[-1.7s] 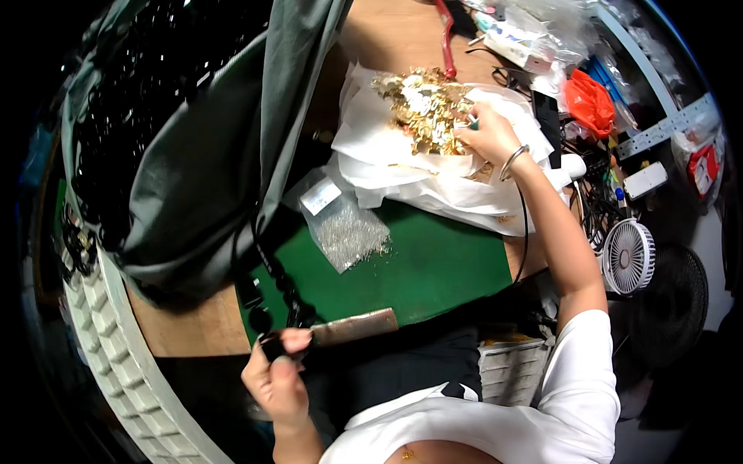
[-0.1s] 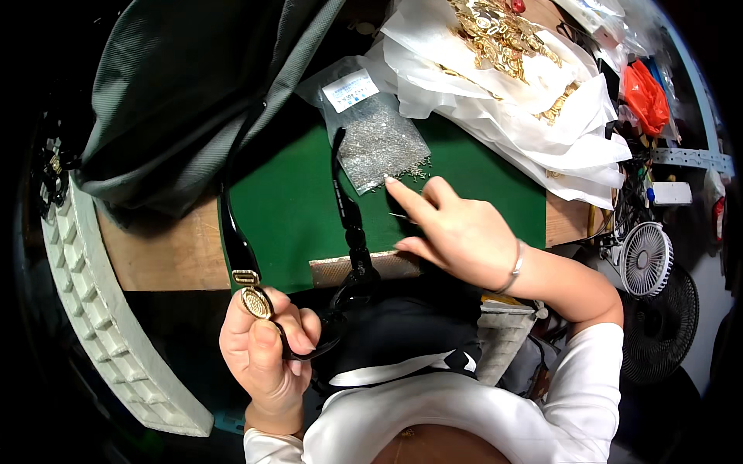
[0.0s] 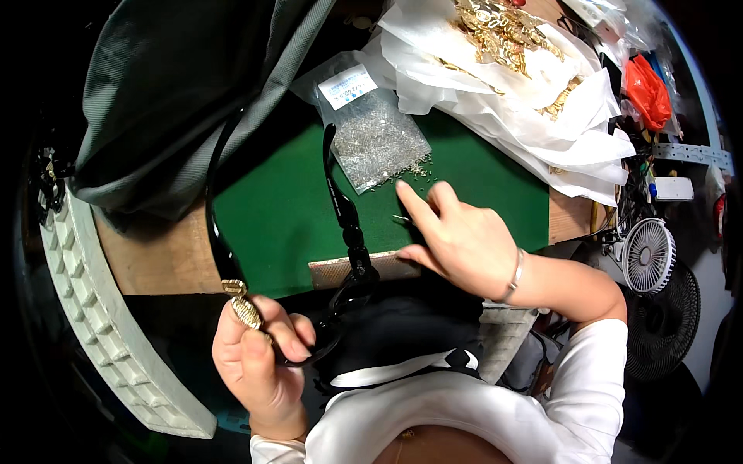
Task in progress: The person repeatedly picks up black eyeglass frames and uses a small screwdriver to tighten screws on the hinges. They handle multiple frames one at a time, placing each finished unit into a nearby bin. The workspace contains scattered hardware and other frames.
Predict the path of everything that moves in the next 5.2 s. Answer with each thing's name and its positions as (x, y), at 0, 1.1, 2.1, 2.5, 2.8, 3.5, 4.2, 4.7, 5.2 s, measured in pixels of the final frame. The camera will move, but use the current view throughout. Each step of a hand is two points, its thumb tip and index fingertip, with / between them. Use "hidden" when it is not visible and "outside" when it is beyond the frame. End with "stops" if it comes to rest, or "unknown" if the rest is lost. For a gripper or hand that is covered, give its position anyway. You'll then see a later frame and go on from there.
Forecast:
small electric screwdriver: (407, 222) (438, 206) (436, 316) (438, 316) (471, 298) (441, 194) (431, 310) (433, 319) (436, 320)
black eyeglass frame: (331, 316) (409, 350) (414, 354) (418, 357) (416, 354) (420, 337) (419, 349) (421, 345) (428, 347)
gold temple ornament: (244, 309) (331, 332) hidden hidden hidden hidden (347, 279) (352, 285) (360, 280)
left hand: (244, 335)/(269, 302) (319, 281)/(363, 261) (336, 270)/(375, 254) (344, 266)/(381, 251) (327, 266)/(367, 256) (328, 273)/(362, 235) (339, 273)/(371, 245) (339, 276)/(371, 250) (346, 271)/(380, 247)
right hand: (416, 256)/(411, 194) (434, 220)/(417, 194) (399, 294)/(376, 296) (401, 289)/(385, 294) (449, 277)/(427, 275) (454, 207)/(444, 177) (400, 287)/(381, 297) (399, 292)/(383, 306) (400, 287)/(390, 297)

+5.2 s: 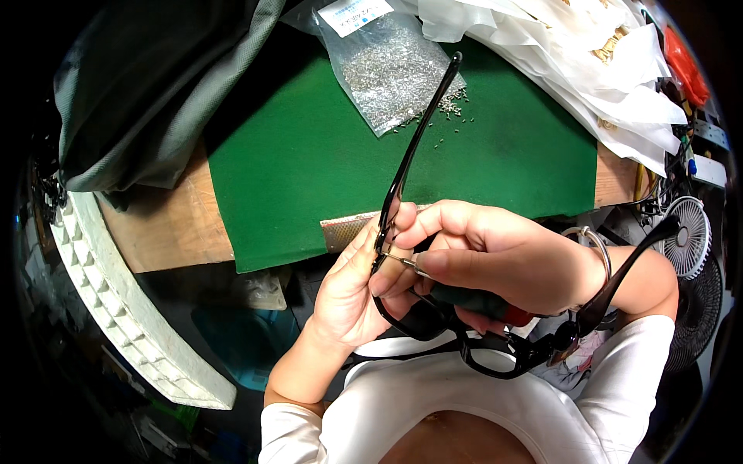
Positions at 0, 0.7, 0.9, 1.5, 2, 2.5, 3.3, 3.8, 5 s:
small electric screwdriver: (470, 299) (463, 203) (462, 204) (502, 181) outside hidden (502, 211) (495, 211) (508, 227)
black eyeglass frame: (457, 328) (420, 310) (410, 311) (306, 223) (259, 286) (306, 276) (351, 257) (358, 258) (358, 246)
gold temple ornament: (378, 244) (305, 233) (294, 248) hidden hidden hidden hidden hidden hidden
gold temple ornament: hidden hidden hidden hidden hidden hidden (420, 283) (431, 285) (448, 286)
left hand: (361, 234)/(403, 203) (285, 240)/(323, 199) (267, 249)/(306, 220) (312, 221)/(276, 184) (244, 341)/(224, 281) (339, 345)/(288, 307) (418, 276)/(425, 256) (432, 280)/(432, 266) (443, 289)/(436, 281)
right hand: (426, 257)/(414, 267) (451, 209)/(441, 180) (453, 210)/(444, 181) (489, 201)/(484, 178) outside (586, 3)/outside (432, 274)/(446, 209) (439, 280)/(428, 234) (458, 289)/(449, 248)

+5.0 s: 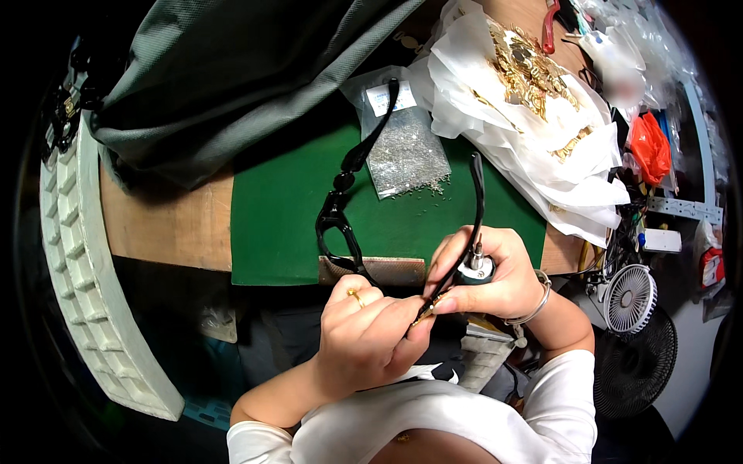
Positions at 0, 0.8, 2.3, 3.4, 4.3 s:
small electric screwdriver: (475, 268) (479, 273) (464, 240) (456, 216) (434, 322)
black eyeglass frame: (363, 273) (364, 278) (356, 294) (418, 353) (406, 364)
gold temple ornament: (427, 310) (436, 311) (288, 325) (343, 301) hidden
left hand: (421, 316)/(418, 307) (421, 319)/(421, 307) (316, 335)/(282, 275) (331, 264)/(382, 247) (344, 266)/(386, 260)
right hand: (437, 309)/(433, 280) (447, 307)/(441, 288) (453, 263)/(462, 217) (447, 232)/(436, 202) (406, 296)/(386, 304)

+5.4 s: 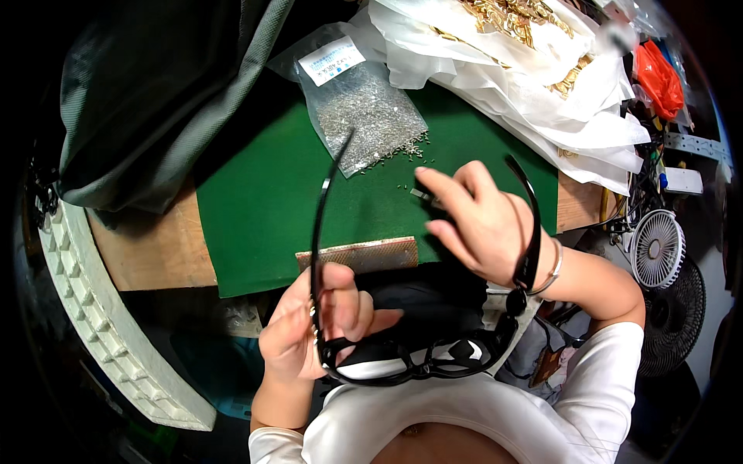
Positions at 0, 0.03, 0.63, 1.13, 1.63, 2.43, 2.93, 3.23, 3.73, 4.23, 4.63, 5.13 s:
small electric screwdriver: (439, 205) (443, 196) (454, 200) (430, 282) (422, 311) (424, 307) (427, 208) (418, 208) (415, 213) (454, 234) (532, 49) (496, 14)
black eyeglass frame: (419, 369) (420, 369) (400, 359) (404, 366) (413, 363) (416, 348) (201, 301) (189, 267) (192, 282) (178, 284) stops
black eyeglass frame: hidden hidden hidden hidden hidden hidden hidden hidden hidden hidden (106, 423) (294, 275)
gold temple ornament: hidden hidden hidden hidden hidden hidden (234, 221) (230, 199) (233, 214) (214, 220) (190, 227) (190, 227)
gold temple ornament: (316, 328) (314, 335) (311, 295) hidden hidden (342, 265) hidden hidden hidden hidden hidden hidden
left hand: (290, 294)/(346, 256) (293, 301)/(349, 257) (302, 275)/(343, 235) (313, 266)/(357, 238) (317, 265)/(357, 240) (338, 264)/(368, 230) (141, 303)/(138, 280) (131, 261)/(130, 246) (136, 267)/(121, 254) unknown
right hand: (446, 224)/(433, 181) (449, 221)/(436, 181) (446, 224)/(426, 189) (415, 266)/(386, 254) (397, 293)/(369, 297) (392, 280)/(373, 279) (416, 218)/(409, 205) (409, 219)/(404, 209) (402, 224)/(399, 209) (445, 244)/(437, 215) (508, 57)/(515, 61) (485, 24)/(500, 17)

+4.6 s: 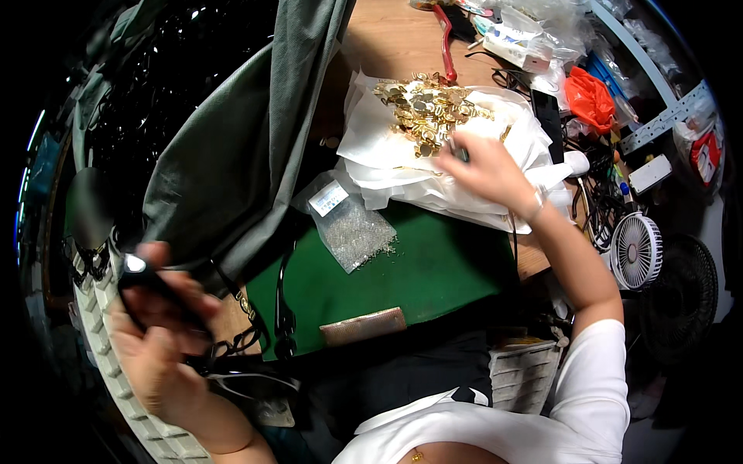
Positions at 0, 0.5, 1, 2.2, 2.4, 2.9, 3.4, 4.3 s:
small electric screwdriver: (459, 152) (441, 124) (421, 101) (393, 291) (396, 282) (404, 286) (416, 277) (425, 272)
black eyeglass frame: (203, 365) (322, 321) (320, 318) (332, 328) (330, 329) (328, 336) (331, 342) (395, 370)
gold temple ornament: hidden hidden hidden (359, 314) (368, 324) (353, 342) (273, 360) (338, 346)
left hand: (151, 317)/(140, 237) (336, 351)/(318, 329) (344, 354)/(309, 321) (377, 327)/(365, 311) (376, 332)/(369, 317) (353, 349)/(347, 338) (281, 365)/(269, 329) (325, 331)/(355, 317)
right hand: (441, 166)/(451, 164) (434, 136)/(445, 124) (412, 115)/(418, 105) (360, 316)/(378, 300) (362, 312)/(376, 286) (381, 316)/(371, 278) (414, 299)/(409, 261) (425, 287)/(401, 265)

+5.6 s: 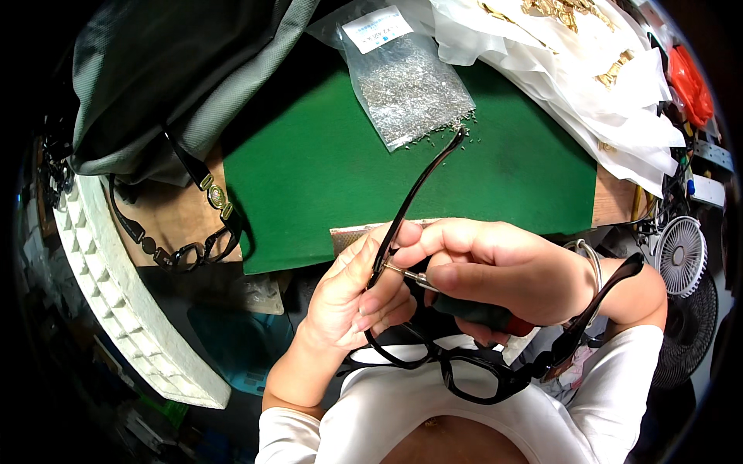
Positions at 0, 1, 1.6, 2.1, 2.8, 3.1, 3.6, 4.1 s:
small electric screwdriver: (470, 309) (484, 176) (483, 176) (464, 302) (472, 307) (468, 304) (504, 182) outside
black eyeglass frame: (438, 354) (467, 346) (449, 343) (439, 341) (454, 336) (453, 333) (370, 233) (346, 282)
gold temple ornament: hidden (381, 286) (356, 265) (369, 260) (385, 254) (386, 250) hidden hidden
left hand: (359, 239)/(411, 225) (354, 228)/(394, 271) (340, 245)/(399, 213) (354, 247)/(399, 214) (372, 244)/(413, 213) (371, 240)/(415, 211) (282, 192)/(282, 157) (338, 342)/(287, 292)
right hand: (436, 274)/(411, 276) (490, 189)/(482, 161) (480, 194)/(462, 163) (431, 280)/(404, 295) (437, 271)/(419, 270) (436, 269)/(419, 266) (492, 196)/(490, 173) (543, 5)/(567, 12)

